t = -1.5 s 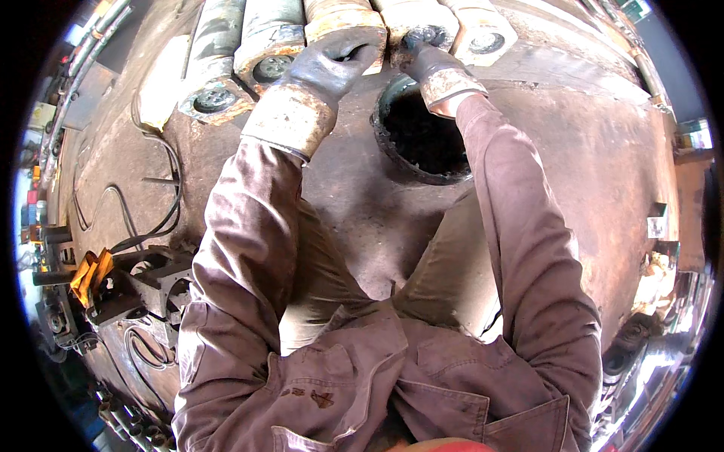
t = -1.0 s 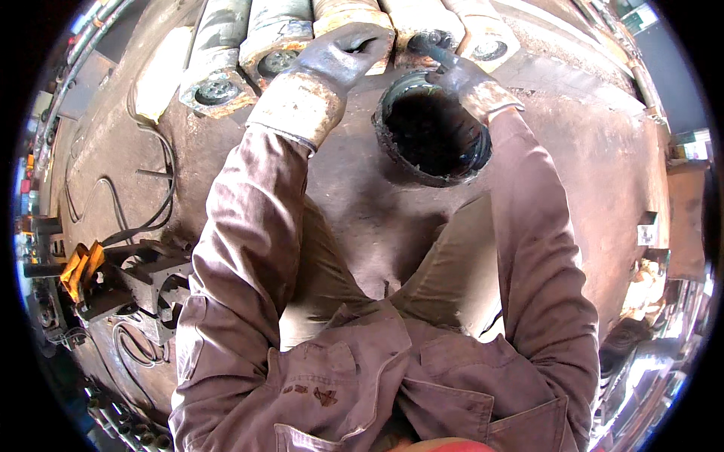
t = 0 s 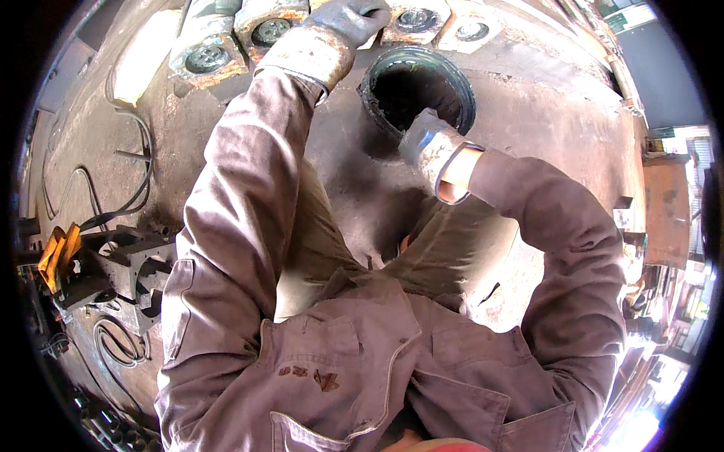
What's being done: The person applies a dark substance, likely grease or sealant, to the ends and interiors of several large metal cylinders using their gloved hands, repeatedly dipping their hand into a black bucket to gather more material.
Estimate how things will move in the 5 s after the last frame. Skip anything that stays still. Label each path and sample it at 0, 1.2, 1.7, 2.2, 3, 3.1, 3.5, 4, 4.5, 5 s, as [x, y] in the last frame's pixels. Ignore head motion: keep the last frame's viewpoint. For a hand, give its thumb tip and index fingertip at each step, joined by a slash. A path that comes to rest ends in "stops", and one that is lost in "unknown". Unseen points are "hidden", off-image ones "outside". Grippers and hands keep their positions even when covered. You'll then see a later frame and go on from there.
left hand: [389, 13]/[386, 12] [390, 21]/[389, 14] [396, 20]/[395, 7] [397, 24]/[397, 11] [383, 34]/[383, 24] [385, 35]/[384, 25] [391, 37]/[390, 27] [385, 32]/[383, 25] [393, 38]/[394, 28] [433, 16]/[425, 18]
right hand: [434, 164]/[430, 157] [424, 70]/[426, 57] [453, 66]/[455, 53] [450, 76]/[452, 59] [491, 121]/[498, 119] [494, 124]/[501, 121] [493, 127]/[494, 120] [496, 133]/[491, 106] [477, 90]/[466, 77] [468, 162]/[463, 158]

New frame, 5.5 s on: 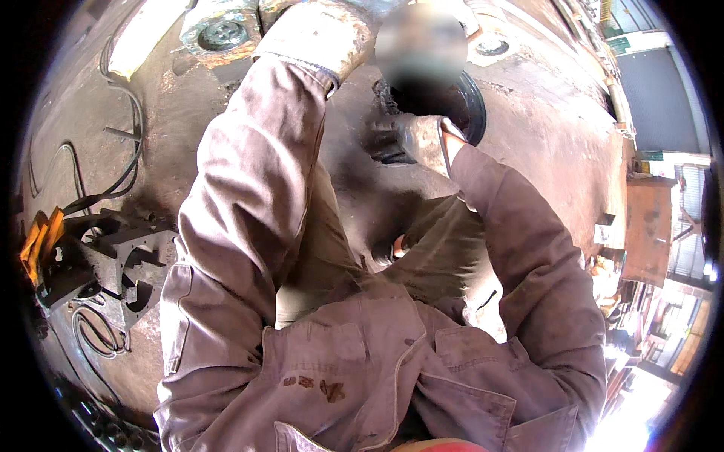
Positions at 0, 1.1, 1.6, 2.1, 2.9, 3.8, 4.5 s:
left hand: outside outside [422, 5]/outside [444, 15]/[433, 16] [480, 45]/[475, 42] [485, 55]/[481, 52] [467, 55]/[461, 51]
right hand: [411, 132]/[395, 126] [416, 122]/[426, 120] [406, 164]/[415, 153] [418, 181]/[436, 166] [452, 172]/[465, 139] [443, 148]/[460, 132] [544, 114]/[500, 109]

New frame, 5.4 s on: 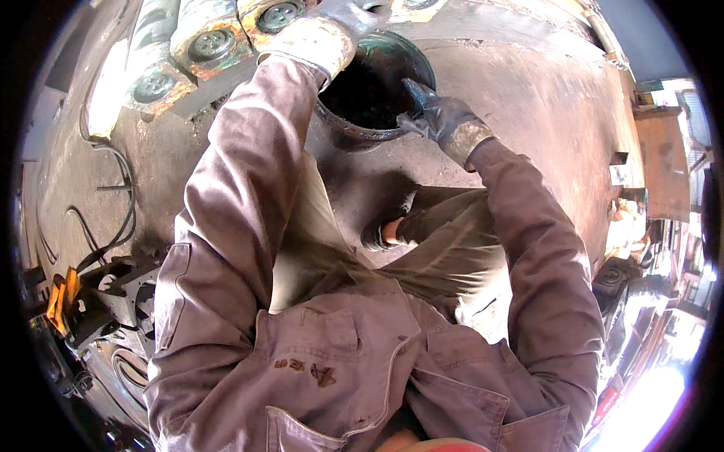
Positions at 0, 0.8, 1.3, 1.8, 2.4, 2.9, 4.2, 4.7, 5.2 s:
left hand: [385, 16]/[384, 11] [373, 15]/[374, 7] [363, 7]/[360, 5] outside [289, 10]/[287, 1] [299, 9]/outside [305, 9]/outside [312, 17]/[310, 3] [307, 21]/[309, 10]
right hand: [412, 112]/[410, 79] [440, 50]/[417, 87] [455, 66]/[448, 89] [448, 66]/[453, 67] [378, 43]/[374, 40] [375, 43]/[381, 44] [384, 40]/[383, 40] [340, 9]/[331, 3] [328, 35]/[336, 31]

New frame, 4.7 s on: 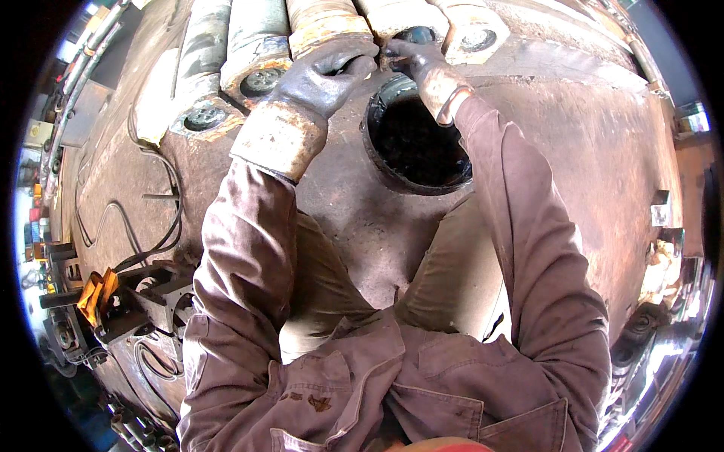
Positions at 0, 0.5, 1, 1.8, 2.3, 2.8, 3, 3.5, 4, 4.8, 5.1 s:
left hand: [370, 67]/[369, 50] [366, 70]/[367, 56] [363, 58]/[365, 47] [362, 52]/[359, 40] [363, 49]/[361, 39] [365, 61]/[362, 47] [368, 62]/[366, 48] [372, 63]/[372, 50] [358, 63]/[358, 50] [380, 52]/[378, 42] [369, 53]/[369, 41]
right hand: [399, 51]/[389, 42] [387, 75]/[394, 70] [411, 80]/[413, 78] [361, 156]/[374, 136] [381, 75]/[381, 69] [385, 55]/[377, 54] [386, 56]/[382, 57] [374, 65]/[397, 56] [379, 74]/[388, 51] [432, 197]/[429, 188] [413, 216]/[410, 205]

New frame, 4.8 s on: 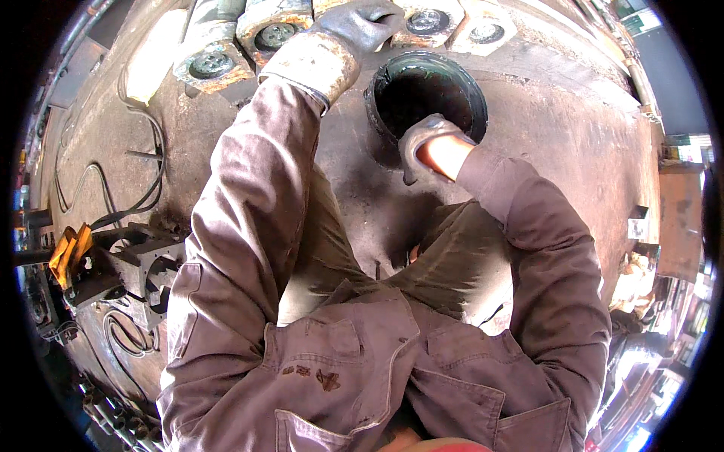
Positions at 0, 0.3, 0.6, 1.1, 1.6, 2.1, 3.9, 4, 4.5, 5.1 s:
left hand: [404, 24]/[402, 17] [394, 24]/[394, 14] [392, 27]/[389, 14] [393, 29]/[395, 18] [392, 33]/[394, 24] [393, 35]/[392, 21] [388, 25]/[390, 20] [383, 20]/[385, 17] [392, 26]/[393, 20] [387, 25]/[386, 13]
right hand: [429, 169]/[426, 162] [411, 184]/[408, 174] [432, 107]/[437, 105] [424, 52]/[418, 52] [409, 32]/[389, 24] [417, 43]/[414, 28] [418, 66]/[416, 39] [421, 74]/[414, 44] [423, 141]/[418, 139] [446, 77]/[449, 78]

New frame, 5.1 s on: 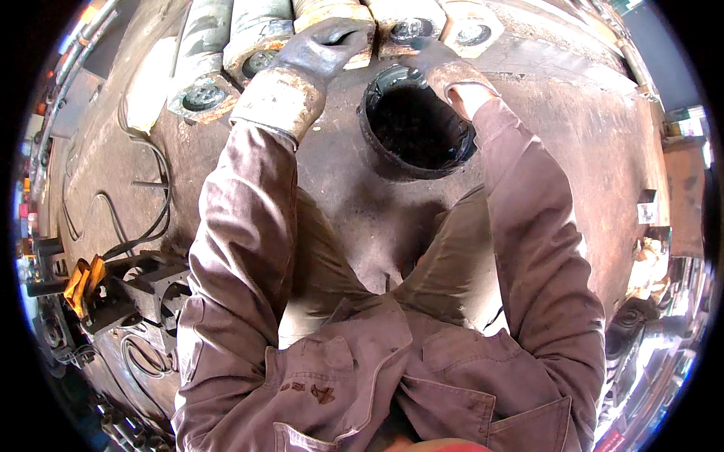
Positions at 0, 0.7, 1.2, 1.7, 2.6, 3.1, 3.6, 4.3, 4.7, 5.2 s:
left hand: [368, 41]/[365, 29] [365, 50]/[365, 38] [381, 51]/[381, 38] [362, 53]/[363, 41] [366, 57]/[368, 46] [363, 57]/[366, 46] [366, 58]/[365, 48] [372, 52]/[373, 47] [370, 56]/[368, 44] [393, 62]/[394, 51]
right hand: [436, 86]/[439, 86] [399, 79]/[407, 71] [384, 54]/[395, 44] [408, 61]/[407, 55] [405, 48]/[405, 37] [429, 76]/[424, 65] [424, 80]/[428, 73] [434, 81]/[440, 79] [422, 165]/[435, 155] [424, 227]/[427, 214]

